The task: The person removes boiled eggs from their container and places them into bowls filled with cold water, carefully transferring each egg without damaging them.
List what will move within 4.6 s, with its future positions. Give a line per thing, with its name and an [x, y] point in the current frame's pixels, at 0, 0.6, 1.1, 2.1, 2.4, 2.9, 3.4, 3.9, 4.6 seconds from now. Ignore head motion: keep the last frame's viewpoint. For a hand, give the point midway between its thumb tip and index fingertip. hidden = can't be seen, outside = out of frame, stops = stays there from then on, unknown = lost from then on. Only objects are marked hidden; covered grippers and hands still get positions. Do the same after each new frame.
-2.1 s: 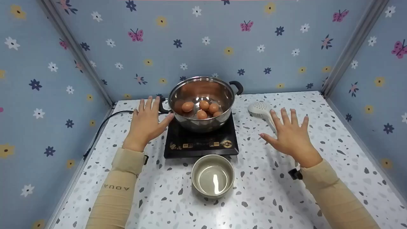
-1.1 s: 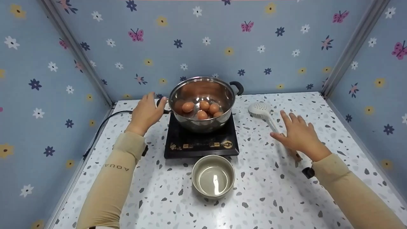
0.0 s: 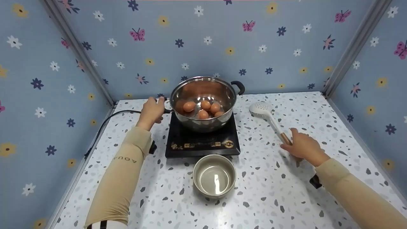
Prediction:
white slotted spoon with wooden handle: [270, 118] [270, 118] [270, 118] [272, 115] [273, 114] [274, 111] [272, 108] [272, 104] [273, 95]
right hand: [281, 134] [281, 142] [281, 142] [285, 134] [286, 133] [287, 129] [287, 127] [287, 124] [290, 115]

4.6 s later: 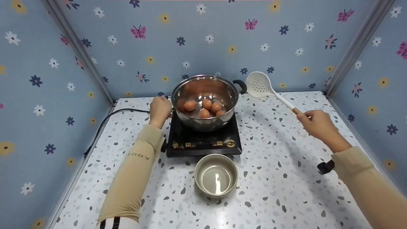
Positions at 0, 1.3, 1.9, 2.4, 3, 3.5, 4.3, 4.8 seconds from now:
white slotted spoon with wooden handle: [276, 94] [259, 75] [248, 74] [240, 79] [228, 82] [221, 85] [212, 88] [210, 91]
right hand: [292, 114] [282, 93] [272, 89] [264, 89] [249, 91] [242, 93] [231, 96] [228, 96]

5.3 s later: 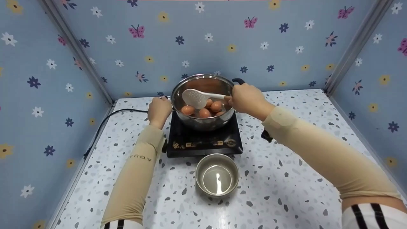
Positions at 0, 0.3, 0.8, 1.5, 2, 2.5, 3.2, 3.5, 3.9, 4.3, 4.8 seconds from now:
white slotted spoon with wooden handle: [210, 95] [209, 98] [212, 105] [214, 111] [213, 109] [211, 110] [209, 107] [211, 105] [217, 101] [221, 98] [225, 100]
brown egg: [187, 111] [189, 114] [188, 114] [188, 115] [187, 112] [187, 114] [187, 110] [189, 106] [195, 101] [199, 98] [203, 101]
right hand: [228, 99] [227, 100] [232, 101] [239, 104] [240, 104] [234, 105] [233, 104] [237, 102] [245, 100] [251, 99] [259, 101]

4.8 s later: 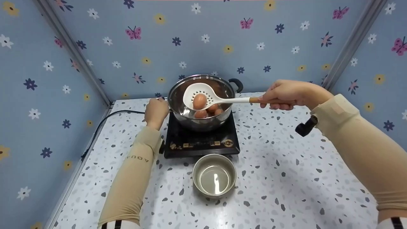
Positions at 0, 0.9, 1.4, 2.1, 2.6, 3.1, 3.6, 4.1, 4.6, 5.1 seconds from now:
white slotted spoon with wooden handle: [221, 101] [230, 116] [234, 130] [236, 150] [238, 161] [237, 164] [236, 165] [232, 161] [231, 153] [225, 131]
brown egg: [200, 101] [207, 120] [211, 136] [214, 159] [215, 173] [212, 180] [214, 188] [210, 188] stops
right hand: [255, 101] [269, 116] [275, 127] [275, 144] [275, 152] [273, 154] [271, 154] [267, 153] [268, 148] [269, 130]

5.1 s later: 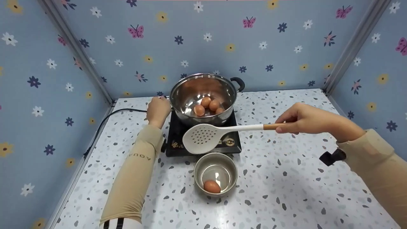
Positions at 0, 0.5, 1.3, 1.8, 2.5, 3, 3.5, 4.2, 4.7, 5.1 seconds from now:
white slotted spoon with wooden handle: [227, 130] [223, 105] [223, 85] [222, 88] [223, 92] [223, 93] [217, 98] [213, 105] [214, 106] [211, 111]
brown egg: [199, 110] [199, 110] [199, 110] [199, 110] [199, 110] [199, 110] [197, 113] hidden hidden [188, 115]
right hand: [271, 130] [266, 112] [255, 96] [248, 97] [243, 99] [242, 98] [236, 99] [233, 100] [232, 100] [231, 105]

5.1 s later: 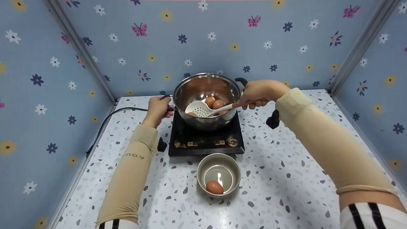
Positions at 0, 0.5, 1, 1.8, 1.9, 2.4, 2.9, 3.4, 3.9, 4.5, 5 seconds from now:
white slotted spoon with wooden handle: [214, 111] [214, 108] [214, 106] [222, 104] [224, 103] [231, 104] [237, 106] [241, 110] [240, 120] [241, 133] [243, 144]
brown egg: [191, 114] [188, 108] [193, 105] [200, 103] [202, 102] [209, 103] [214, 106] [217, 111] [215, 123] [217, 140] [219, 153]
right hand: [235, 105] [235, 105] [239, 105] [251, 104] [253, 104] [262, 104] [272, 108] [279, 112] [281, 120] [283, 129] [283, 137]

